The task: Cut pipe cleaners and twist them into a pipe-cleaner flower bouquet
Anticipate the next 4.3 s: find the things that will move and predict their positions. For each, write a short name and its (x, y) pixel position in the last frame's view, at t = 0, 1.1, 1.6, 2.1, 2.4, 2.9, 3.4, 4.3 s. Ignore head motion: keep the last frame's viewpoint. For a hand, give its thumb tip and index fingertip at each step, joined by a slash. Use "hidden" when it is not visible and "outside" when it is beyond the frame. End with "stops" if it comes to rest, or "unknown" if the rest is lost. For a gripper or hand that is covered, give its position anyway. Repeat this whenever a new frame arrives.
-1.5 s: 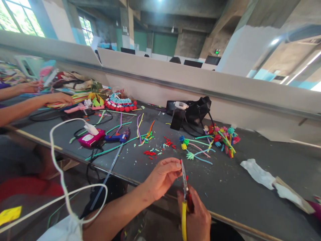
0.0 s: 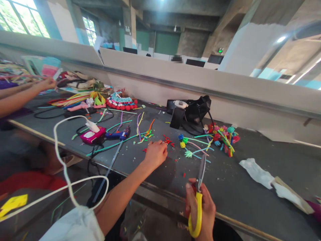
scissors with red and yellow handles: (198, 194) (211, 183) (206, 173) (202, 178) (203, 178) (196, 181) (194, 181) (189, 187)
mint-green pipe-cleaner flower with blue stem: (191, 155) (183, 154) (192, 157) (192, 160) (192, 160) (178, 144) (180, 146) (178, 145)
left hand: (165, 150)/(166, 152) (178, 153)/(181, 149) (180, 153)/(181, 144) (193, 163)/(195, 167) (192, 163)/(191, 163) (180, 149)/(176, 149) (178, 150)/(177, 149) (176, 147)/(175, 150)
right hand: (188, 183)/(189, 180) (209, 175)/(201, 173) (194, 167)/(198, 159) (185, 173)/(191, 171) (187, 173)/(191, 172) (187, 179)/(187, 171) (183, 179)/(184, 173) (177, 186)/(176, 181)

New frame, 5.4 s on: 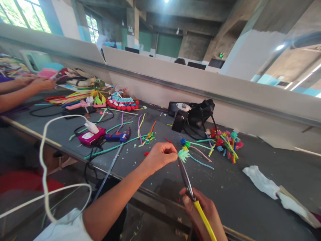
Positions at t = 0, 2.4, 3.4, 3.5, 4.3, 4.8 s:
mint-green pipe-cleaner flower with blue stem: (182, 155) (184, 158) (180, 147) (180, 146) (183, 151) (183, 152)
left hand: (178, 157)/(176, 159) (177, 159)/(180, 160) (177, 149)/(177, 155) (178, 146)/(178, 153) (180, 150)/(180, 155) (180, 152)/(185, 152)
right hand: (184, 196)/(181, 199) (183, 199)/(181, 205) (185, 196)/(183, 193) (186, 194)/(186, 188) (185, 195)/(185, 188) (186, 193)/(187, 188)

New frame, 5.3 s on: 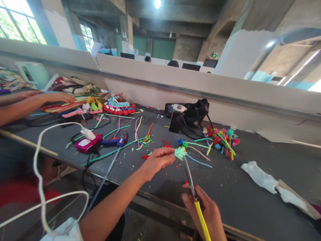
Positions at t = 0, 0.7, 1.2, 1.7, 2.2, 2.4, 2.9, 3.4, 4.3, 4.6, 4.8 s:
left hand: (178, 157)/(180, 157) (179, 157)/(183, 158) (179, 157)/(184, 157) (178, 157)/(183, 155) (176, 155)/(182, 152) (176, 157)/(183, 152) (176, 158)/(183, 151) (177, 159)/(184, 152) (177, 157)/(175, 164) (175, 153)/(174, 157) (176, 154)/(177, 156)

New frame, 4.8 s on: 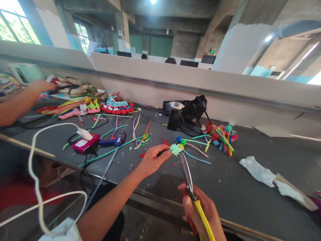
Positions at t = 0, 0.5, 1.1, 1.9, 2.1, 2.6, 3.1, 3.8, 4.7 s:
left hand: (173, 152)/(174, 153) (174, 156)/(176, 156) (175, 157)/(175, 158) (173, 155)/(172, 160) (171, 152)/(169, 155) (174, 156)/(173, 159) (173, 157)/(173, 159) (171, 154)/(171, 154) (174, 157)/(174, 156)
right hand: (184, 196)/(178, 191) (182, 194)/(180, 190) (191, 198)/(179, 200) (190, 196)/(178, 197) (185, 196)/(178, 193) (180, 197)/(180, 189) (186, 197)/(178, 199) (188, 198)/(176, 197) (186, 196)/(179, 194)

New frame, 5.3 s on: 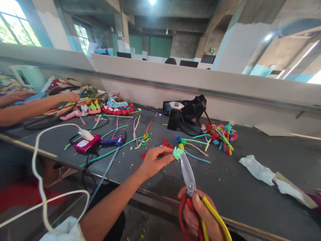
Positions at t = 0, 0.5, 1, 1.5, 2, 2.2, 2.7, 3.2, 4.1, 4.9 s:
left hand: (175, 158)/(175, 156) (172, 155)/(173, 164) (171, 152)/(172, 155) (174, 156)/(173, 160) (174, 156)/(174, 159) (174, 157)/(174, 160) (174, 159)/(175, 162) (174, 158)/(175, 161) (176, 155)/(174, 158) (171, 151)/(173, 157)
right hand: (193, 193)/(180, 199) (190, 195)/(177, 197) (186, 194)/(178, 191) (182, 193)/(179, 189) (182, 194)/(179, 188) (182, 195)/(179, 188) (190, 195)/(178, 196) (192, 194)/(178, 197) (182, 195)/(178, 189) (185, 195)/(179, 188)

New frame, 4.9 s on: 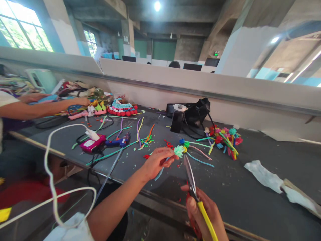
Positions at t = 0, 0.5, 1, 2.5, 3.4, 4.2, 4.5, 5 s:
mint-green pipe-cleaner flower with blue stem: (178, 152) (178, 151) (180, 154) (182, 155) (179, 152) (182, 155) stops
left hand: (175, 152)/(177, 158) (176, 153)/(175, 157) (178, 156)/(176, 161) (180, 157)/(178, 162) (177, 154)/(175, 158) (180, 158)/(179, 161) (180, 158)/(179, 162) (182, 158)/(181, 162)
right hand: (188, 197)/(182, 191) (186, 198)/(180, 191) (185, 199)/(181, 191) (191, 200)/(180, 198) (188, 199)/(179, 194) (185, 198)/(184, 189) (186, 197)/(183, 193) (194, 197)/(179, 198)

